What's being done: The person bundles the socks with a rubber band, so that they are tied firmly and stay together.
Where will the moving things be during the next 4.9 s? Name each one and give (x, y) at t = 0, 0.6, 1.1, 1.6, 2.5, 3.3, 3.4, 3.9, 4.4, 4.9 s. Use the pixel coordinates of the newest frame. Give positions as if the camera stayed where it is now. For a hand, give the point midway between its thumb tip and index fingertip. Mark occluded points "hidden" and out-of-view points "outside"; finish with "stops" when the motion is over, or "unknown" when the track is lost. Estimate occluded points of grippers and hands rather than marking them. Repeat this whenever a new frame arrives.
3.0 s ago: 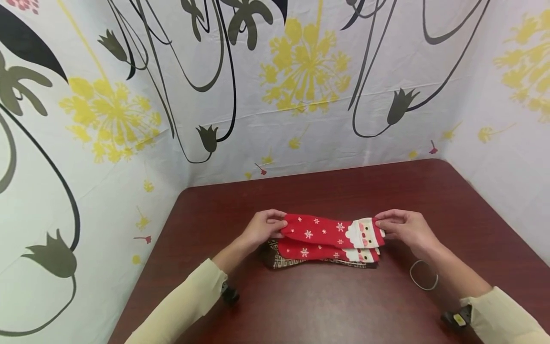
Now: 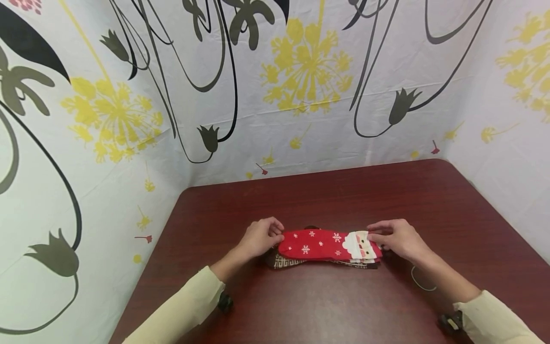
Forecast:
stack of red Santa and brown patterned socks: (327, 247) (328, 248) (332, 248) (335, 249) (337, 250) (336, 248) (335, 246) (334, 239) stops
rubber band: (424, 277) (424, 277) (424, 277) (426, 276) (427, 277) (436, 283) (437, 284) (430, 255) (402, 249) (378, 245)
left hand: (289, 234) (326, 224) (355, 247) (354, 254) (352, 259) (350, 250) (349, 247) (347, 241) stops
right hand: (373, 234) (405, 230) (427, 251) (426, 261) (429, 259) (437, 270) (436, 270) (438, 247) (395, 240) (366, 235)

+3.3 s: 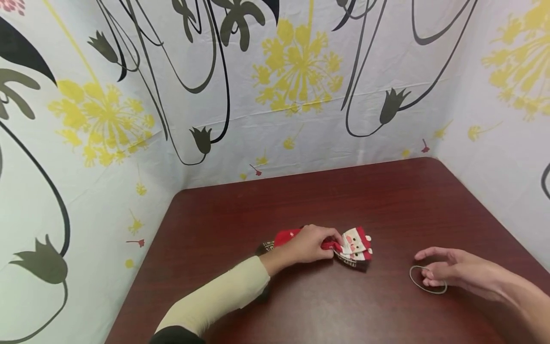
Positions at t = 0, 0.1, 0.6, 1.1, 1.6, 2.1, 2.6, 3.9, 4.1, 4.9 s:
stack of red Santa and brown patterned socks: (330, 247) (329, 245) (328, 239) (327, 236) stops
rubber band: (428, 279) (429, 280) (421, 252) (394, 246) (371, 243) (372, 243) (359, 231) (352, 230) (354, 230) (348, 233)
left hand: (343, 248) (342, 246) (340, 240) (340, 239) (342, 240) (346, 232) stops
right hand: (429, 266) (428, 266) (428, 243) (388, 237) (359, 233) (362, 232) (346, 223) (352, 225) (361, 228) (349, 221)

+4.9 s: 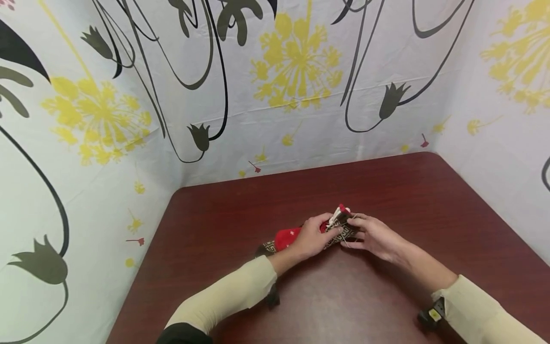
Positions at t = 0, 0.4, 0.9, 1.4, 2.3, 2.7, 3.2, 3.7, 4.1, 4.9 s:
rubber band: (348, 229) (352, 229) (356, 224) (344, 218) (343, 220) (341, 223) (341, 232) (339, 233) (340, 236) (338, 230)
left hand: (347, 224) (346, 225) (344, 221) (344, 222) (345, 234) (345, 224) (340, 222) (339, 221) (334, 215) (335, 215)
right hand: (349, 217) (354, 218) (355, 217) (343, 216) (342, 221) (339, 226) (339, 227) (338, 230) (340, 229) (343, 229)

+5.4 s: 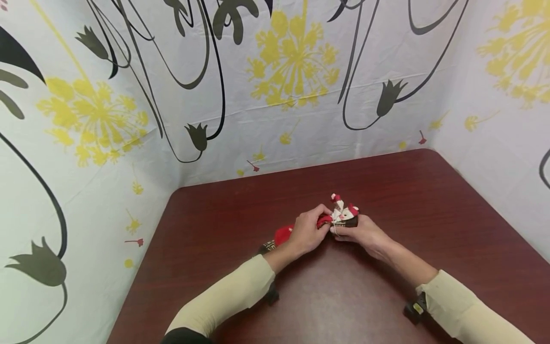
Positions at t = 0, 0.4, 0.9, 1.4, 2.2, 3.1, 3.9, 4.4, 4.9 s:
rubber band: (333, 226) (335, 224) (336, 228) (338, 229) (342, 230) (346, 234) (331, 245) (340, 220) (341, 219)
left hand: (335, 219) (342, 224) (334, 214) (338, 215) (345, 219) (342, 221) (341, 221) (338, 211) (332, 206)
right hand: (338, 224) (343, 219) (344, 227) (342, 231) (346, 233) (355, 253) (327, 265) (342, 218) (354, 210)

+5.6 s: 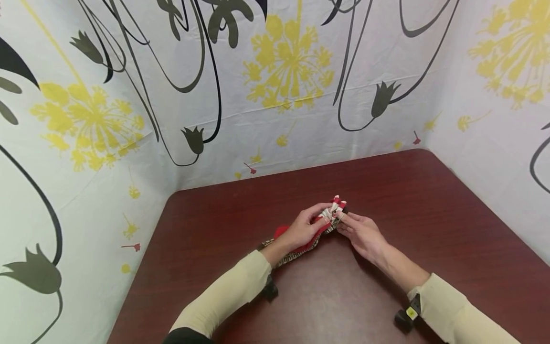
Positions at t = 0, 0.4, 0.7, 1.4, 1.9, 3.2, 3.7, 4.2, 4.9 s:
left hand: (338, 213) (342, 220) (343, 222) (342, 227) (341, 229) (335, 223) stops
right hand: (344, 211) (341, 212) (339, 219) (339, 224) stops

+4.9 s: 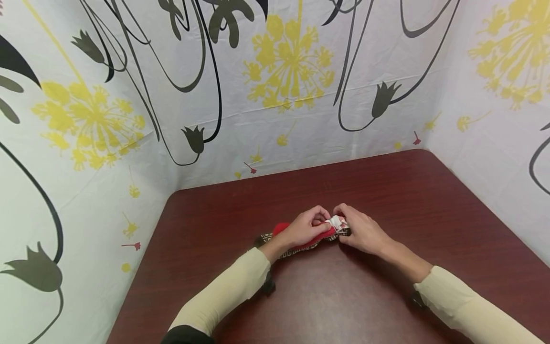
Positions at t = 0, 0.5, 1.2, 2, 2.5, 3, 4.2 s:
rubber band: (333, 226) (333, 217) (331, 214) (331, 215) (337, 219) stops
left hand: (336, 222) (334, 215) (330, 208) (332, 209) (340, 215) (341, 216) (344, 214)
right hand: (342, 225) (365, 219) (347, 225) (346, 221) (344, 214) stops

